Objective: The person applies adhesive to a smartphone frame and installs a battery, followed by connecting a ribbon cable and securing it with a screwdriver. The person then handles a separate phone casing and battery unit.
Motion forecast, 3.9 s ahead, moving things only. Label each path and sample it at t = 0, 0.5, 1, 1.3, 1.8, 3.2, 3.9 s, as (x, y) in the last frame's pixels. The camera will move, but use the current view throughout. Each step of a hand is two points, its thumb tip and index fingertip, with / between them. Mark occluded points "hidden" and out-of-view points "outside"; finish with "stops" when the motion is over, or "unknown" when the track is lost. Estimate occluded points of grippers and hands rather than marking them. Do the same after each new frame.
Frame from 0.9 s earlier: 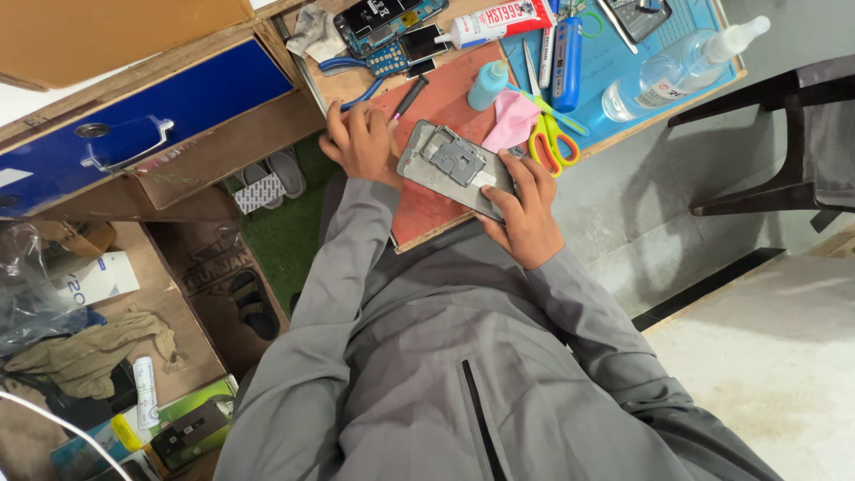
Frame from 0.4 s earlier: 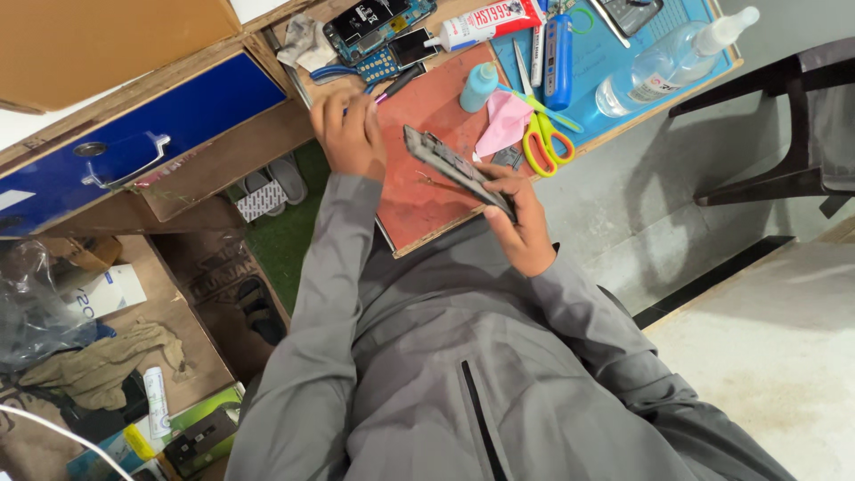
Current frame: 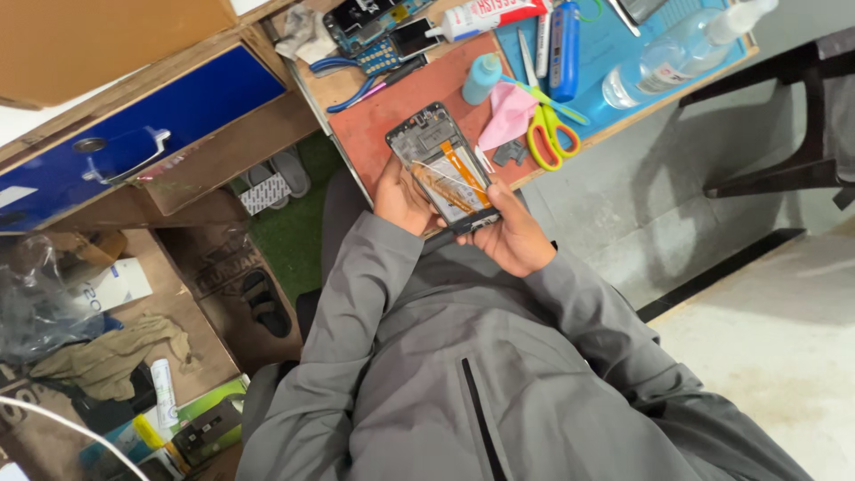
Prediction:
smartphone frame with battery and orange ribbon cables: (442, 168) (484, 160) (455, 173) (454, 171) (434, 171) (459, 137) (425, 164)
small grey phone cover plate: (425, 147) (395, 142) (363, 157) (356, 166) (359, 179) (359, 205) (360, 204)
left hand: (398, 145)/(429, 137) (381, 151)/(368, 115) (346, 165)/(333, 137) (335, 170)/(325, 150) (337, 184)/(326, 170) (338, 207)/(327, 195) (339, 205)/(329, 194)
right hand: (501, 182)/(458, 173) (530, 158)/(503, 154) (503, 175)/(482, 179) (493, 210)/(501, 171) (473, 228)/(498, 173) (521, 147)/(500, 160) (477, 193)/(473, 183)

